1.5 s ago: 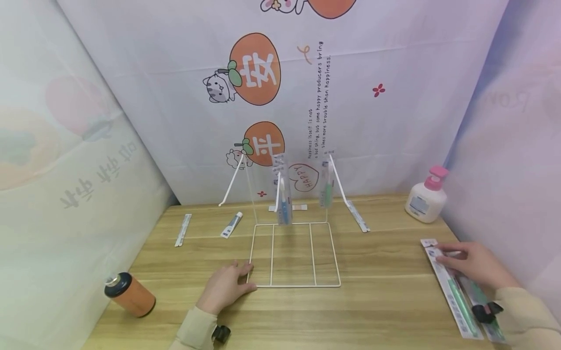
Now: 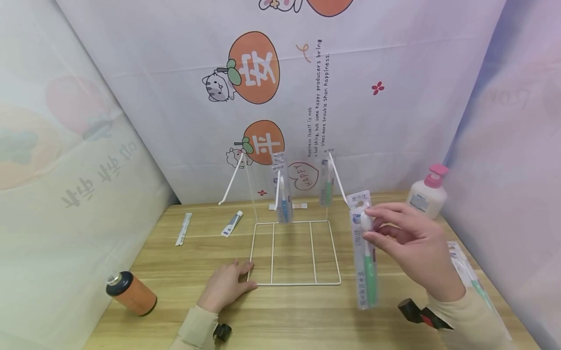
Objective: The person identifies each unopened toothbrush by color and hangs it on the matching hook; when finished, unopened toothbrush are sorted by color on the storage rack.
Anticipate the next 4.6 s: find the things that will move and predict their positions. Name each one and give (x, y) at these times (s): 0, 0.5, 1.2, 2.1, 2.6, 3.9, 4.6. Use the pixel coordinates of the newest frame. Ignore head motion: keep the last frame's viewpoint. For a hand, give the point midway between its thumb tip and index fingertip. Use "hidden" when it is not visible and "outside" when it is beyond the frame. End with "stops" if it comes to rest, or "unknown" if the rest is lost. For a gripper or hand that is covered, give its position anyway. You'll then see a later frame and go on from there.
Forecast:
packaged green toothbrush: (365, 251) (354, 242) (340, 215) (328, 189) stops
right hand: (375, 228) (362, 226) (348, 202) (337, 175) (336, 173) (448, 235) (464, 256)

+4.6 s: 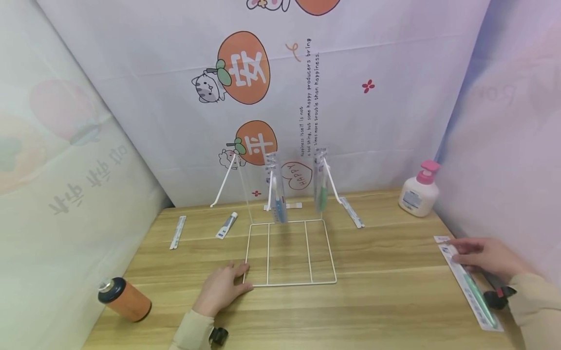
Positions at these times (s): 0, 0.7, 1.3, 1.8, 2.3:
packaged green toothbrush: (467, 282) (466, 278) (422, 244) (371, 244) (351, 248)
right hand: (458, 252) (457, 245) (422, 211) (372, 214) (351, 220)

